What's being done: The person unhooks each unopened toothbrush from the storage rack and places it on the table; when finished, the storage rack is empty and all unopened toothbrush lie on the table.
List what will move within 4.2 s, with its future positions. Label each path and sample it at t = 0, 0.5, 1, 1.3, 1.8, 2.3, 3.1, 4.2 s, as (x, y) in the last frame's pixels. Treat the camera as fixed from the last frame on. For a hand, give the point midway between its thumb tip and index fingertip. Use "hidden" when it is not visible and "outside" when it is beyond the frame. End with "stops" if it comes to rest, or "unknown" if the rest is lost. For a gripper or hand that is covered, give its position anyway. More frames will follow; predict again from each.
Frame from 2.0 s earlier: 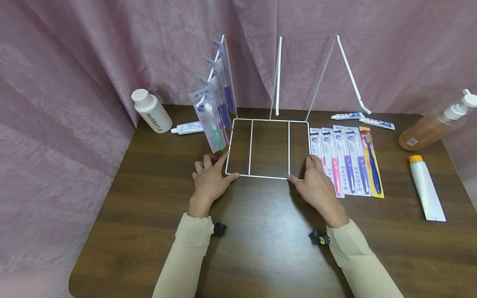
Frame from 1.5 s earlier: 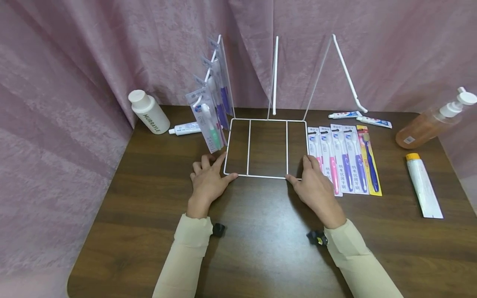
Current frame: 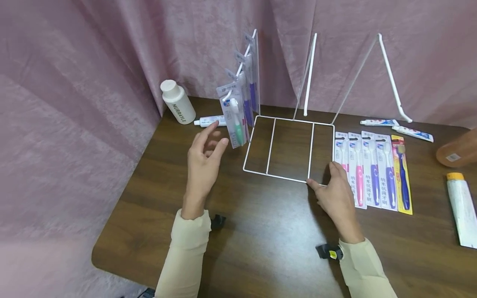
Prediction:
packaged green toothbrush: (234, 117) (235, 116) (237, 118) (242, 120) (244, 120) (248, 123) (254, 152) (230, 170)
left hand: (220, 131) (228, 131) (229, 132) (234, 135) (236, 135) (237, 135) (242, 158) (224, 166)

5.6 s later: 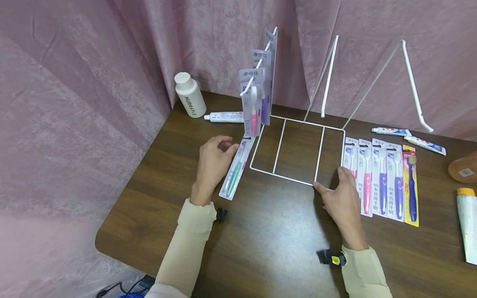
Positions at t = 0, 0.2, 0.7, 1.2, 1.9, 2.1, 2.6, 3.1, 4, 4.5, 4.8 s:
packaged pink toothbrush: (252, 104) (252, 104) (256, 105) (269, 111) (240, 150) (232, 153) (223, 159) (224, 160) (224, 162) (222, 167) (222, 167)
left hand: (234, 143) (239, 126) (246, 122) (252, 129) (232, 159) (224, 161) (218, 162) (218, 162) (219, 154) (247, 104) (255, 105)

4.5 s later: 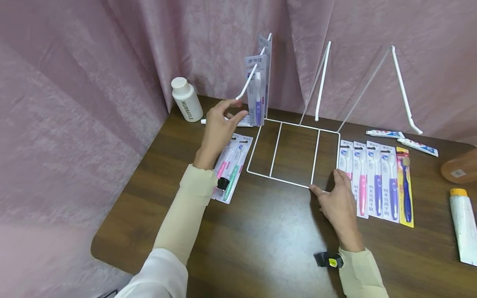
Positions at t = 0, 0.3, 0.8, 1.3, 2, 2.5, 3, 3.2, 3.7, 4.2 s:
packaged purple toothbrush: (256, 92) (258, 91) (269, 105) (244, 135) (212, 151) (211, 158) stops
left hand: (244, 108) (251, 109) (254, 116) (234, 140) (205, 153) (204, 157) (203, 161) (203, 160) (213, 145) (251, 97)

